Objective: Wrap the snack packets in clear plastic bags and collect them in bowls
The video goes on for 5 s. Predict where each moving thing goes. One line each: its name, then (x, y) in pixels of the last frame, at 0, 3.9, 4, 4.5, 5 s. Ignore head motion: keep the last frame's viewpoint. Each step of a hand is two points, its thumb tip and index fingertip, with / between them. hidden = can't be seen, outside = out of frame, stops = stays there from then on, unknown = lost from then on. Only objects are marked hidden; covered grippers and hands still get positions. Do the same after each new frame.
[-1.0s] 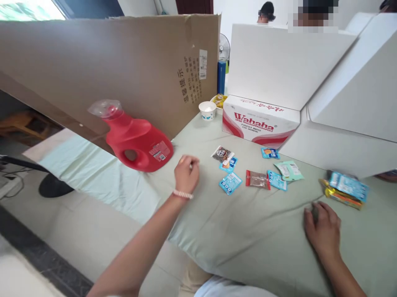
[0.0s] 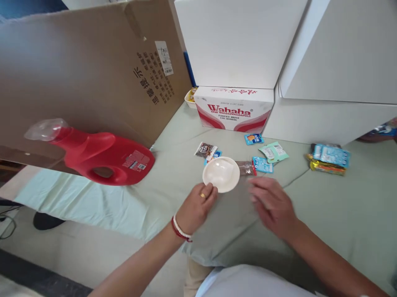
white paper bowl with teal print: (221, 174) hidden hidden outside outside
white rounded rectangular bowl: (191, 98) (171, 144) (174, 146) (250, 139) (355, 245)
bunch of yellow snack packets: (192, 96) (170, 145) (174, 146) (203, 146) (235, 147)
left hand: (209, 197)/(221, 191) (182, 160)/(183, 162) (182, 166)/(184, 169) (226, 140)/(223, 150) (288, 209)/(283, 216)

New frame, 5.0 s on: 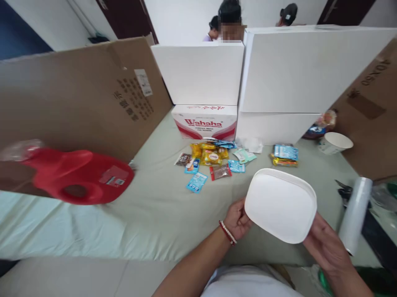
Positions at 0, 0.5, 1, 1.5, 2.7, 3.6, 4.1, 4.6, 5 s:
white rounded rectangular bowl: (280, 205) (326, 166) (315, 148) (316, 149) (299, 158) stops
wrapped bundle of blue and yellow packets: (284, 155) (284, 155) (284, 155) (284, 155) (276, 162) (285, 157) (304, 151) (296, 157) (297, 158)
left hand: (250, 196)/(249, 204) (224, 218)/(225, 221) (219, 225)/(221, 227) (218, 224)/(220, 227) (216, 226)/(221, 227) (215, 227)/(220, 227) (216, 225)/(220, 226) (215, 225)/(220, 227) (212, 227)/(219, 229)
right hand: (310, 219)/(291, 202) (322, 179)/(319, 177) (302, 155)/(302, 154) (299, 153)/(299, 149) (280, 173)/(271, 154) (290, 168)/(280, 149) (299, 157)/(299, 147) (290, 155)/(287, 145) (244, 155)/(245, 156)

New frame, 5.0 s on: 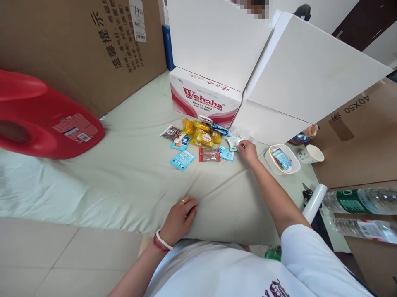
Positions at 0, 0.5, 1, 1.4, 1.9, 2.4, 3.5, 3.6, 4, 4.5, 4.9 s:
clear plastic bag: (241, 140) (220, 193) (208, 188) (217, 193) (226, 196) (226, 196) (232, 189) (232, 188) (235, 192) (232, 200) (234, 191)
left hand: (193, 207)/(199, 209) (221, 197)/(216, 197) (200, 194)/(197, 196) (203, 196)/(197, 201) (220, 189)/(219, 185) (209, 201)/(213, 189) (213, 176)/(214, 185) (208, 175)/(215, 184) (222, 188)/(217, 190) (221, 185)/(217, 190) (227, 210)/(224, 197)
right hand: (236, 145)/(236, 147) (225, 196)/(224, 196) (235, 191)/(236, 184) (226, 184)/(226, 186) (234, 185)/(236, 187) (242, 183)/(241, 185) (247, 179)/(246, 179) (246, 178)/(246, 178) (254, 178)/(256, 176) (231, 184)/(233, 186) (241, 170)/(244, 173)

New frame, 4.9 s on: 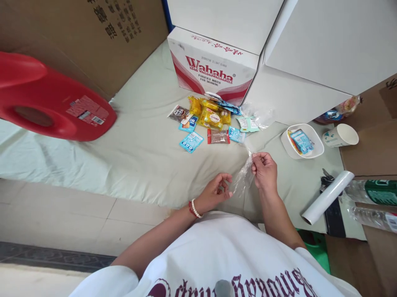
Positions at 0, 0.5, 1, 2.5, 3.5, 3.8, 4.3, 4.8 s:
clear plastic bag: (243, 176) (239, 165) (241, 157) (237, 179) (225, 172) (227, 176) (223, 180) (213, 180)
left hand: (234, 193)/(233, 180) (229, 177)/(226, 183) (225, 169)/(222, 177) (216, 166)/(216, 161) (208, 172)/(215, 168) (202, 173)/(204, 158) (200, 186)/(202, 172) (199, 185)/(201, 171)
right hand: (252, 154)/(256, 157) (254, 154)/(256, 153) (232, 187)/(231, 178) (249, 178)/(252, 166) (240, 165)/(246, 157) (251, 172)/(253, 168) (236, 141)/(237, 128) unknown

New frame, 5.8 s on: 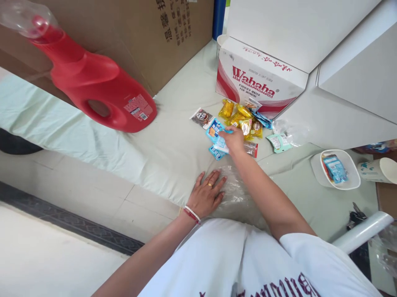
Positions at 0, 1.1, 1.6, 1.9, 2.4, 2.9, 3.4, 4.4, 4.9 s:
clear plastic bag: (236, 191) (230, 188) (237, 198) (237, 192) (228, 188) (238, 186) (236, 177) (237, 183) (249, 187)
light blue snack packet: (216, 153) (216, 153) (215, 150) (239, 136) (238, 184) (241, 189) (239, 187) (236, 181) (242, 184)
left hand: (222, 193)/(226, 177) (218, 183)/(219, 167) (217, 185)/(222, 174) (218, 182)/(222, 169) (208, 206)/(222, 195) (209, 195)/(211, 195) (220, 168)/(218, 166) (209, 175)/(211, 173) (237, 185)/(241, 188)

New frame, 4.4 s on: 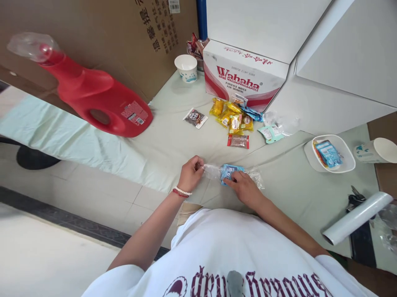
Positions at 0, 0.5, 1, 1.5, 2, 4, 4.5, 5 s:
white rounded rectangular bowl: (330, 154) (330, 154) (330, 154) (330, 154) (330, 154) (348, 150) (342, 148) (342, 148)
clear plastic bag: (232, 175) (244, 178) (226, 172) (343, 156) (328, 150) (351, 149) (345, 147) (345, 147)
light blue snack packet: (231, 173) (236, 176) (225, 169) (342, 155) (328, 150) (351, 149) (345, 147) (345, 147)
left hand: (203, 169)/(205, 167) (232, 177)/(237, 180) (230, 175)/(225, 163) (228, 180)/(224, 169) (219, 183)/(219, 179) (220, 184)/(222, 182) (181, 82)/(180, 85) (188, 79)/(187, 86)
right hand: (237, 183)/(223, 181) (253, 175)/(254, 169) (232, 175)/(228, 170) (341, 155)/(358, 152) (345, 148)/(350, 148) (338, 165)/(336, 164) unknown

